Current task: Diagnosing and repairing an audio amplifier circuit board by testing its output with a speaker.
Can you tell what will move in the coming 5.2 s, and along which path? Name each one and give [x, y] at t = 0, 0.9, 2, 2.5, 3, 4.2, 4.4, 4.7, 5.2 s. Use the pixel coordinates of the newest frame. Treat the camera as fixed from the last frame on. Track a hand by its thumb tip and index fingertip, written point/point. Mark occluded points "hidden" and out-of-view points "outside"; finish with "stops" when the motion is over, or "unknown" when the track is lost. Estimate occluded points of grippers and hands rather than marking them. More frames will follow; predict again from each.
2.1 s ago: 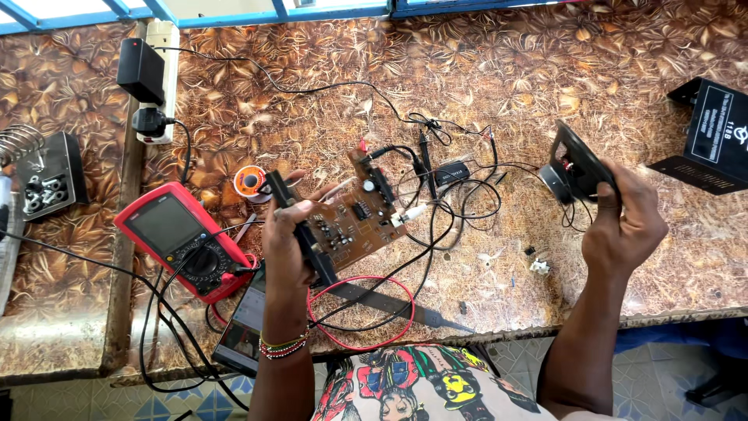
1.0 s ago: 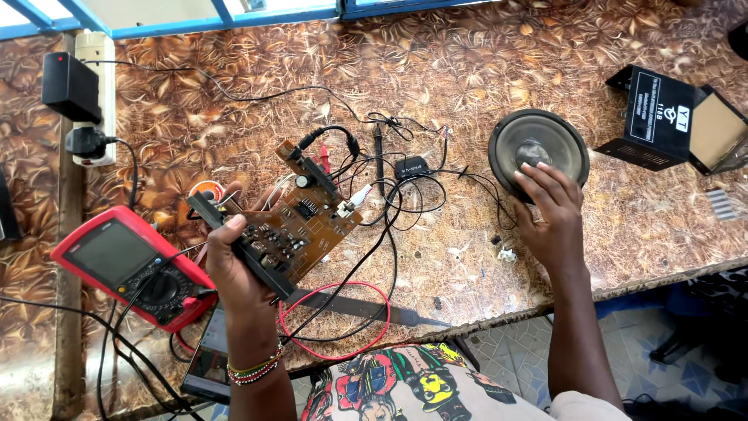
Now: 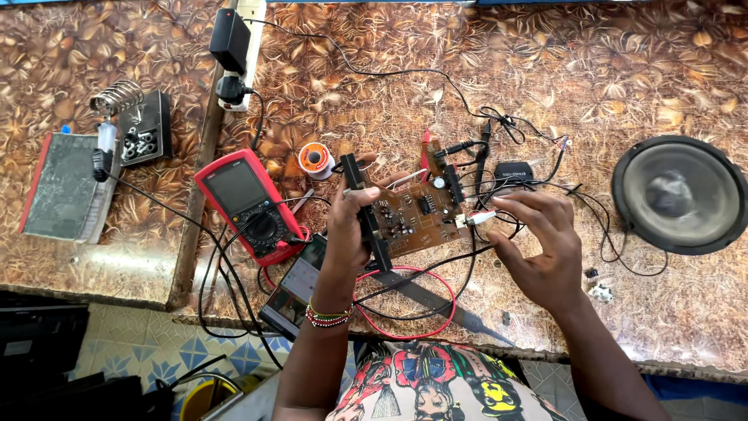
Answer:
brown amplifier circuit board: [407, 210] [423, 210] [425, 214] [432, 212] [441, 202] [423, 217] [414, 219] [410, 224] [416, 230]
left hand: [374, 196]/[371, 159] [386, 194]/[375, 162] [357, 197]/[366, 198] [351, 195]/[376, 203] [350, 212]/[362, 214] [384, 221]/[384, 194] [374, 209]/[378, 191] [368, 206]/[375, 206] [373, 214]/[381, 207]
right hand: [488, 234]/[496, 202] [447, 240]/[440, 237] [452, 240]/[445, 236] [462, 237]/[451, 232] [486, 226]/[479, 220] [458, 244]/[448, 238] [447, 255]/[434, 272] [532, 216]/[524, 214] [495, 226]/[494, 219]

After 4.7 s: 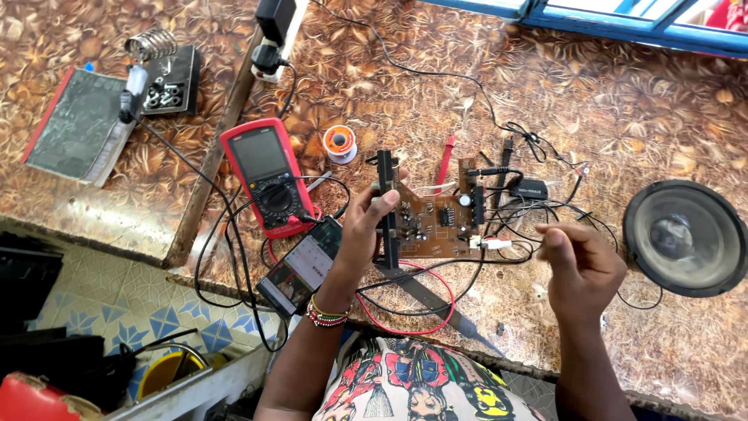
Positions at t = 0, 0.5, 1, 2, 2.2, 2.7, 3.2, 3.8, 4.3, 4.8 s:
brown amplifier circuit board: [430, 220] [434, 227] [411, 210] [406, 207] [406, 207] [408, 212] [432, 219] [436, 215] [447, 221] [450, 222]
left hand: [393, 195]/[397, 197] [397, 204]/[402, 200] [372, 192]/[391, 166] [364, 187]/[387, 159] [364, 188]/[387, 162] [367, 191]/[392, 167] [395, 207]/[402, 177] [397, 193]/[389, 176] [395, 184]/[407, 191] [395, 186]/[400, 192]
right hand: [554, 231]/[545, 228] [515, 234]/[514, 228] [675, 254]/[684, 265] [577, 251]/[580, 246] [570, 248]/[575, 242] [611, 246]/[613, 232] [568, 232]/[562, 221] [502, 261]/[486, 247] [502, 250]/[486, 272] [503, 248]/[488, 277]

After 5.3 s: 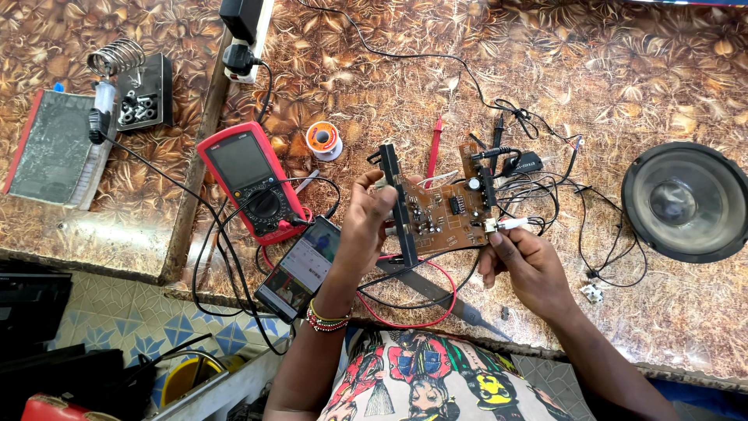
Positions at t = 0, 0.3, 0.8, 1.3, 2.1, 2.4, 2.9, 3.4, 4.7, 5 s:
brown amplifier circuit board: [438, 212] [429, 213] [412, 207] [395, 208] [410, 208] [416, 207] [422, 208] [422, 209] [426, 221] [427, 222]
thin black speaker wire: [583, 189] [583, 189] [583, 189] [583, 189] [559, 193] [585, 201] stops
left hand: [390, 190]/[387, 174] [389, 199]/[389, 173] [364, 195]/[377, 169] [345, 195]/[386, 173] [366, 197]/[368, 167] [378, 196]/[374, 166] [394, 204]/[379, 164] [392, 204]/[380, 164] [379, 210]/[386, 168] [383, 211]/[388, 167]
right hand: [496, 234]/[482, 260] [489, 244]/[483, 265] [619, 207]/[652, 197] [524, 238]/[549, 184] [569, 204]/[568, 191] [556, 246]/[557, 215] [436, 257]/[452, 202] [427, 265]/[445, 209] [496, 219]/[491, 214] [495, 219]/[490, 213]

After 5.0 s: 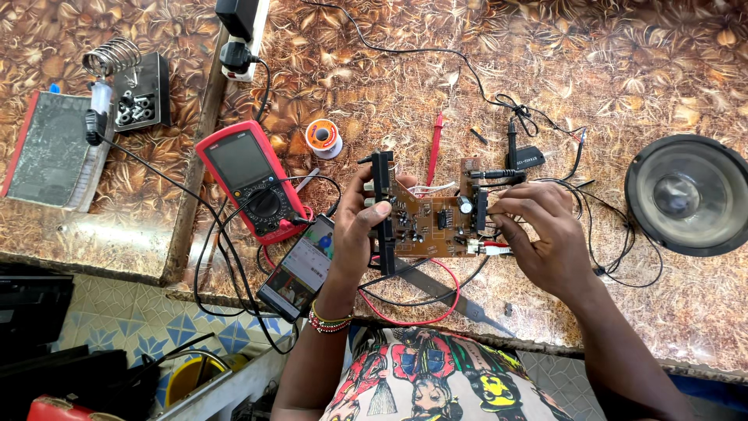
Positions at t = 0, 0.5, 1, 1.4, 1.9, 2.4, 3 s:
brown amplifier circuit board: [428, 220] [425, 219] [398, 206] stops
round black speaker: [688, 195] [688, 195] [688, 195] [700, 191] [693, 169] [689, 170] [674, 188]
left hand: [383, 209]/[388, 164] [382, 208]/[387, 165] [351, 197]/[363, 171] [338, 194]/[361, 167] [337, 194]/[360, 167] [339, 195]/[362, 169] [341, 197]/[369, 173]
right hand: [496, 216]/[491, 209] [495, 223]/[495, 217] [625, 208]/[657, 183] [708, 209]/[722, 197] [739, 184]/[731, 180] [732, 191]/outside [708, 219]/[698, 230]

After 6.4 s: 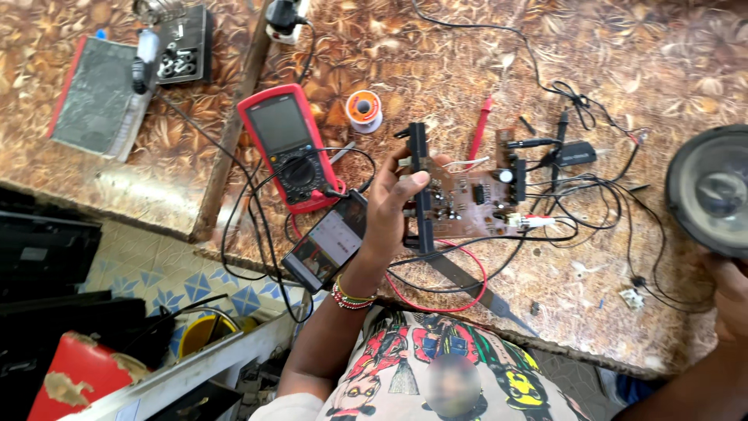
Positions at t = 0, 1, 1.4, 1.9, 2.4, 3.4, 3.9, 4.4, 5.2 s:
brown amplifier circuit board: [464, 196] [473, 199] [472, 196] [474, 196] [473, 195] [481, 204] [468, 204] [450, 197] [449, 191]
round black speaker: [715, 191] outside stops
thin black speaker wire: [625, 193] [625, 193] [625, 193] [625, 193] [625, 193] [633, 192] [603, 202] [598, 202] [620, 209]
left hand: [423, 175]/[423, 144] [432, 178]/[430, 147] [428, 171]/[429, 150] [431, 164]/[435, 155] [431, 165]/[434, 150] [441, 181]/[442, 143] [415, 180]/[431, 148] [393, 174]/[415, 145] [388, 168]/[414, 144]
right hand: [700, 250]/[706, 239] [691, 237]/[697, 234] [538, 236]/[539, 214] [544, 231]/[539, 208] [539, 237]/[537, 212] [560, 216]/[559, 205] [580, 245]/[567, 209] [605, 219]/[598, 206] [647, 239]/[617, 230]

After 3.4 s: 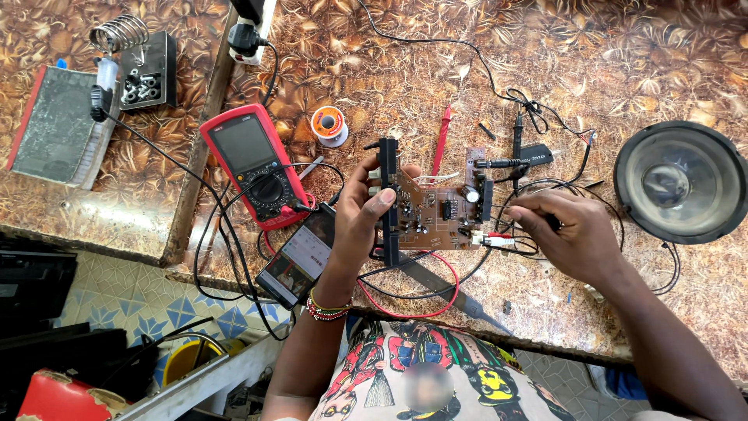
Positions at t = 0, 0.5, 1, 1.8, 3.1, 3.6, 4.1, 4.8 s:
brown amplifier circuit board: [434, 210] [421, 211] [406, 206] [405, 200] [377, 195] [377, 194] [380, 193] [407, 201]
thin black speaker wire: [579, 191] [553, 202] [553, 202] [569, 207] [557, 192] [553, 196] [575, 189] [604, 198]
left hand: [393, 191]/[395, 155] [367, 192]/[384, 160] [349, 187]/[370, 158] [345, 182]/[370, 157] [325, 189]/[351, 150] [322, 185]/[349, 146] [325, 185]/[352, 149] [356, 188]/[375, 164]
right hand: [513, 217]/[513, 207] [534, 243]/[521, 211] [558, 218]/[553, 205] [596, 234]/[571, 227] [554, 229]/[549, 187] [565, 213]/[563, 187] [570, 212]/[570, 180] [581, 243]/[562, 216]

